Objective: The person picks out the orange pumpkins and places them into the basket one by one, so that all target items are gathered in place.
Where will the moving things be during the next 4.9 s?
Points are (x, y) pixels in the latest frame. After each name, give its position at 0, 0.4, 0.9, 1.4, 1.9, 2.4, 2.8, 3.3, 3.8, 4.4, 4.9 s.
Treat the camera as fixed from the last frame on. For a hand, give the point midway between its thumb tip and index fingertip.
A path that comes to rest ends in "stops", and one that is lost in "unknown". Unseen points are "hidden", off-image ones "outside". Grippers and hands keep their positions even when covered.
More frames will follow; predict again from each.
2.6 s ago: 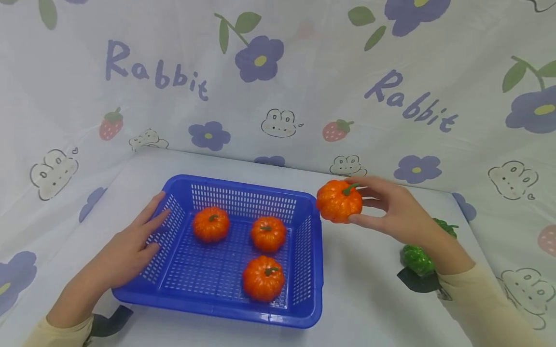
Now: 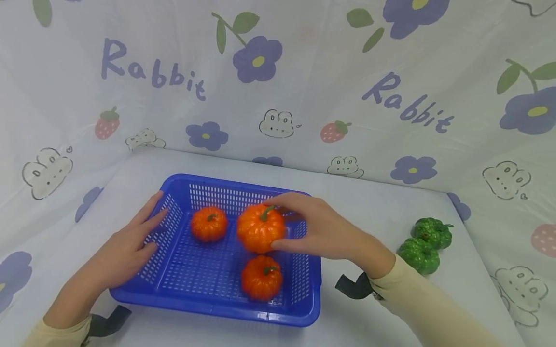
orange pumpkin: (261, 228) (245, 234) (235, 233) (219, 233) (208, 237) (201, 246) (201, 251) (200, 265) stops
right hand: (272, 222) (259, 226) (249, 225) (236, 225) (224, 229) (217, 235) (218, 240) (215, 251) (215, 257) (215, 255) (213, 246)

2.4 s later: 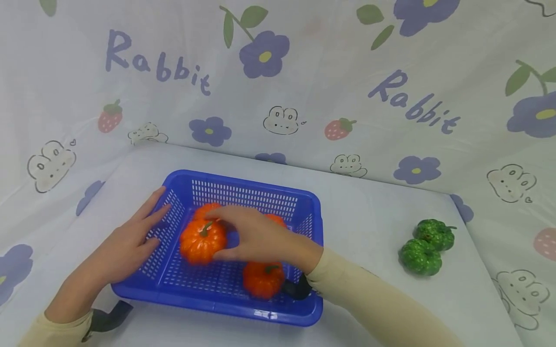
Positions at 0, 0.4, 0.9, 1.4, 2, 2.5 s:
orange pumpkin: (203, 242) (204, 247) (202, 260) stops
right hand: (220, 231) (221, 237) (217, 248) (217, 253) (217, 251) (216, 242)

